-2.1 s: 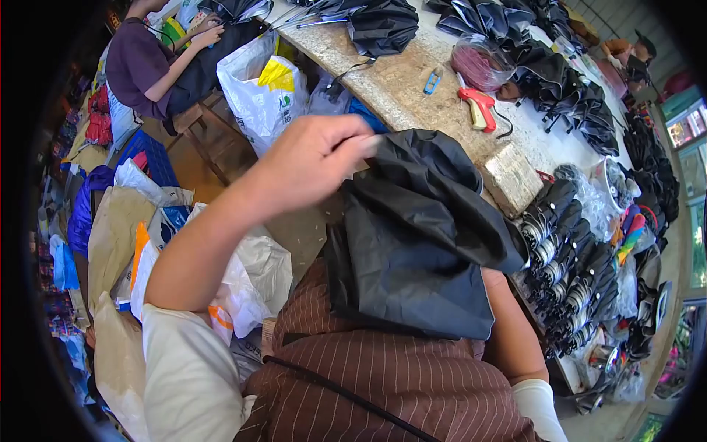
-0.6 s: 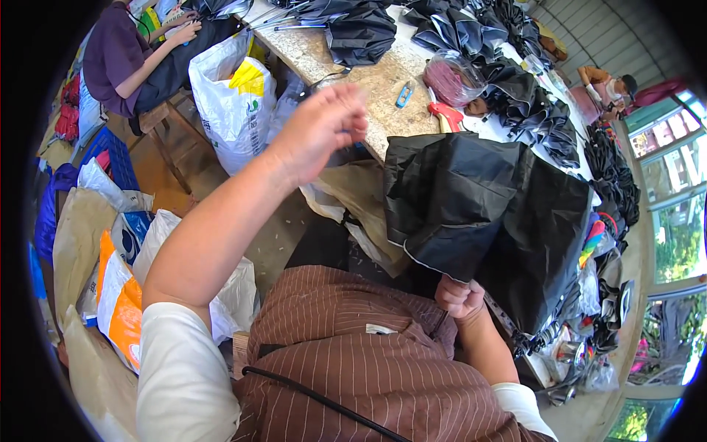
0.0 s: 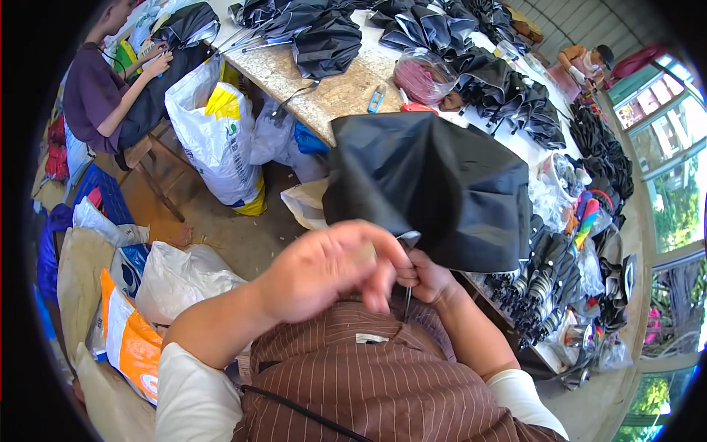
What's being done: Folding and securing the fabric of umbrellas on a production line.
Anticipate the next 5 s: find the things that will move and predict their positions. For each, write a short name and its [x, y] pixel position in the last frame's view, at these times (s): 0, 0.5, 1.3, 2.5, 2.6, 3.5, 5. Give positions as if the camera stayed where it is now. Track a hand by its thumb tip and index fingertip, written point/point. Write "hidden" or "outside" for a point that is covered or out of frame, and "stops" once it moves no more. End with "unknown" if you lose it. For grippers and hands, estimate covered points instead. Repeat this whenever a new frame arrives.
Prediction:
black folding umbrella with silver lining: [425, 188] [351, 245] [381, 198] [382, 255] [385, 271] [410, 331] [408, 270]
left hand: [377, 259]/[402, 268] [277, 221]/[299, 204] [292, 183]/[331, 164] [393, 274]/[389, 228] [386, 295]/[388, 253] [397, 342]/[401, 319] [461, 280]/[488, 217]
right hand: [395, 252]/[391, 257] [362, 264]/[356, 246] [367, 267]/[356, 287] [429, 264]/[436, 258] [433, 287]/[444, 283] [431, 315]/[429, 293] [422, 332]/[383, 304]

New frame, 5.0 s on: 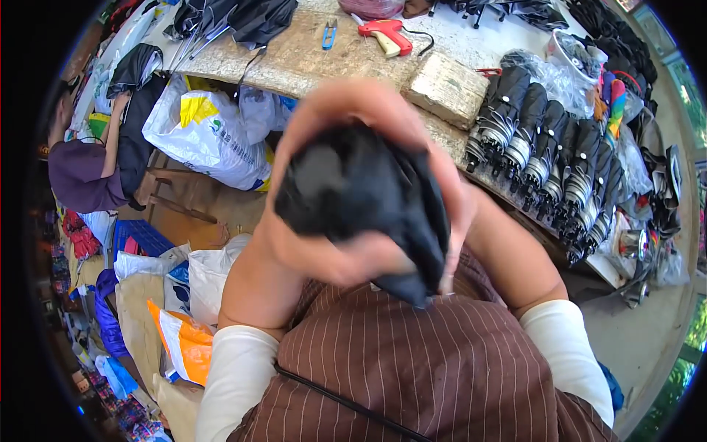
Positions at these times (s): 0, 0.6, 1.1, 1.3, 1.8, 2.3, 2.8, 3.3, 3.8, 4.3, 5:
black folding umbrella with silver lining: [365, 204] [339, 183] [343, 185] [338, 187] [348, 195] [363, 192] [389, 231] [368, 253] [393, 192] [371, 182] [357, 192]
left hand: [397, 207]/[397, 100] [315, 158]/[296, 116] [313, 146]/[299, 121] [301, 151]/[288, 128] [322, 184]/[305, 146] [352, 207]/[334, 164] [369, 254]/[363, 214] [390, 275]/[393, 242] [426, 202]/[427, 133] [382, 159]/[372, 120] [370, 202]/[356, 140]
right hand: [426, 272]/[379, 245] [398, 224]/[401, 201] [400, 216]/[405, 207] [411, 228]/[414, 219] [414, 182]/[404, 168] [424, 175]/[421, 153] [403, 180]/[408, 145] [403, 292]/[373, 245] [423, 277]/[389, 210] [400, 269]/[387, 234] [379, 241]/[375, 211]

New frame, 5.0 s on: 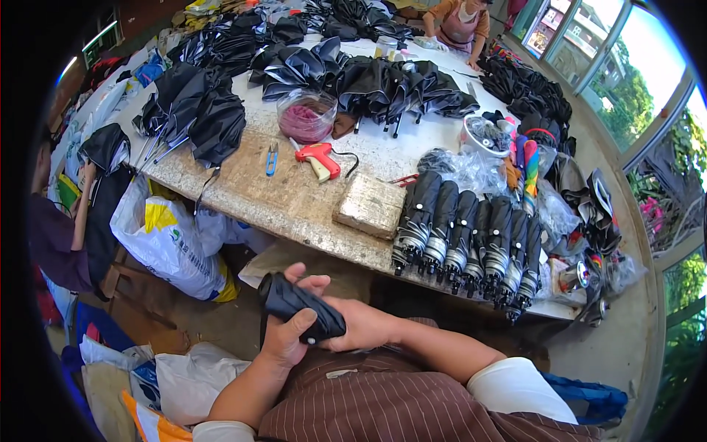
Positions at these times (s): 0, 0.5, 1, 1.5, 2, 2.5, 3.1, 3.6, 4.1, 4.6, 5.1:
black folding umbrella with silver lining: [304, 309] [278, 322] [277, 325] [278, 323] [295, 338] [256, 324] [252, 319] [295, 305] [291, 296] [295, 299] [277, 286]
left hand: [314, 318]/[298, 268] [272, 316]/[256, 296] [272, 311]/[256, 294] [289, 321]/[271, 295] [310, 345]/[287, 311] [264, 324]/[229, 292] [273, 322]/[238, 300] [232, 263]/[239, 248] [269, 257]/[270, 251] [279, 258]/[280, 259] [267, 256]/[271, 261]
right hand: [329, 345]/[322, 321] [358, 291]/[348, 241] [316, 301]/[297, 297] [313, 340]/[296, 295] [335, 380]/[311, 342] [337, 315]/[327, 289] [311, 353]/[313, 357] [312, 285]/[298, 274] [319, 265]/[315, 244] [325, 299]/[311, 288] [309, 314]/[291, 288]

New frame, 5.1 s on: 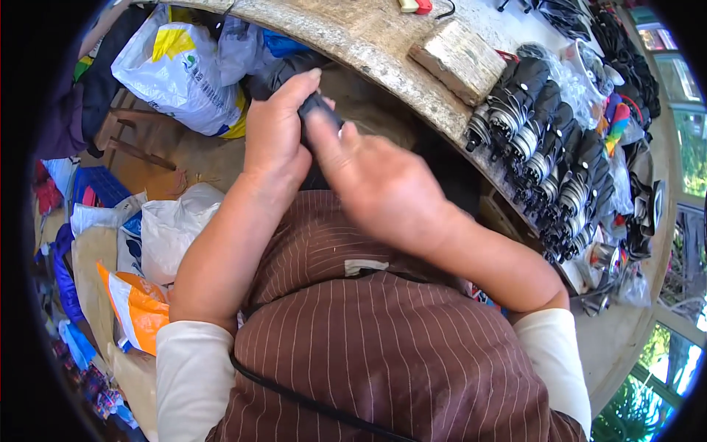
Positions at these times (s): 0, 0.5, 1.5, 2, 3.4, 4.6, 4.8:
black folding umbrella with silver lining: [315, 110] outside [563, 121] [556, 145] stops
black folding umbrella with silver lining: outside outside outside outside [291, 35] [409, 99] [419, 105]
right hand: [351, 163]/[338, 118] [465, 190]/[461, 173] [558, 138]/[581, 105] [489, 46]/[501, 32] [360, 121]/[336, 134] [368, 178]/[376, 186] [374, 186]/[385, 195]

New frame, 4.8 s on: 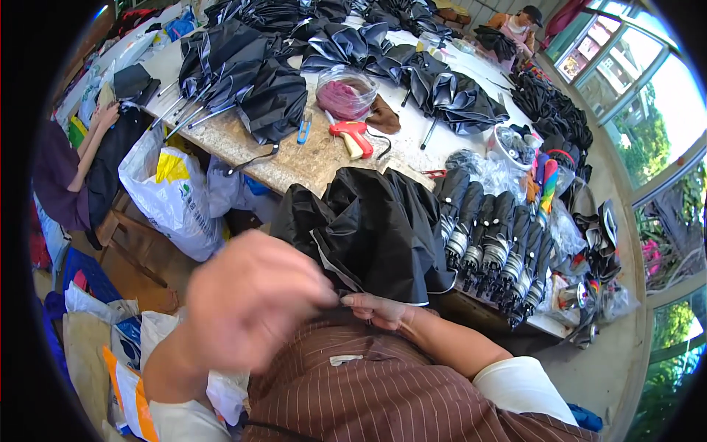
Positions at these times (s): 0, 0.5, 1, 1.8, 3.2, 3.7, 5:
black folding umbrella with silver lining: [367, 234] [368, 224] [389, 231] [362, 198] [367, 224] [348, 223] [352, 251]
left hand: [296, 299]/[317, 301] [330, 302]/[331, 253] [231, 244]/[234, 211] [303, 235]/[285, 207] [178, 316]/[228, 301] [196, 259]/[223, 245] [140, 141]/[225, 133]
right hand: [346, 301]/[356, 306] [359, 302]/[367, 307] [370, 281]/[376, 285] [341, 271]/[345, 275] [382, 242]/[371, 225] [362, 243]/[367, 210] [355, 254]/[350, 236]

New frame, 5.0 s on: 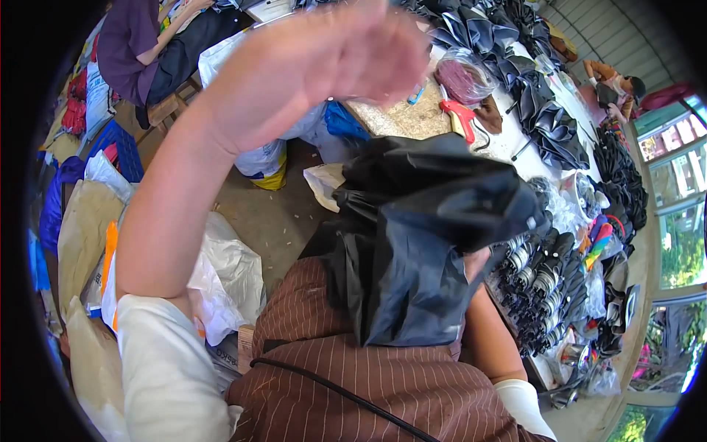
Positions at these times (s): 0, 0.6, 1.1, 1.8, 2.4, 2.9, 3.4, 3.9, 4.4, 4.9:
black folding umbrella with silver lining: [420, 227] [401, 242] [404, 198] [399, 164] [415, 180] [388, 172] [387, 172] [356, 146] [388, 201] [376, 208]
left hand: outside/[448, 56] [395, 198]/[421, 173] [385, 383]/[402, 386] [369, 278]/[384, 284] [349, 224]/[335, 185] [347, 230]/[341, 208] [298, 260]/[297, 253] [303, 156]/[339, 146] [316, 213]/[353, 124] [354, 197]/[383, 131]
right hand: [431, 231]/[434, 213] [423, 238]/[416, 217] [441, 216]/[444, 209] [462, 183]/[464, 170] [469, 191]/[469, 186] [441, 206]/[440, 209] [443, 196]/[443, 201] [406, 213]/[409, 210] [378, 325]/[382, 321] [392, 312]/[376, 290]

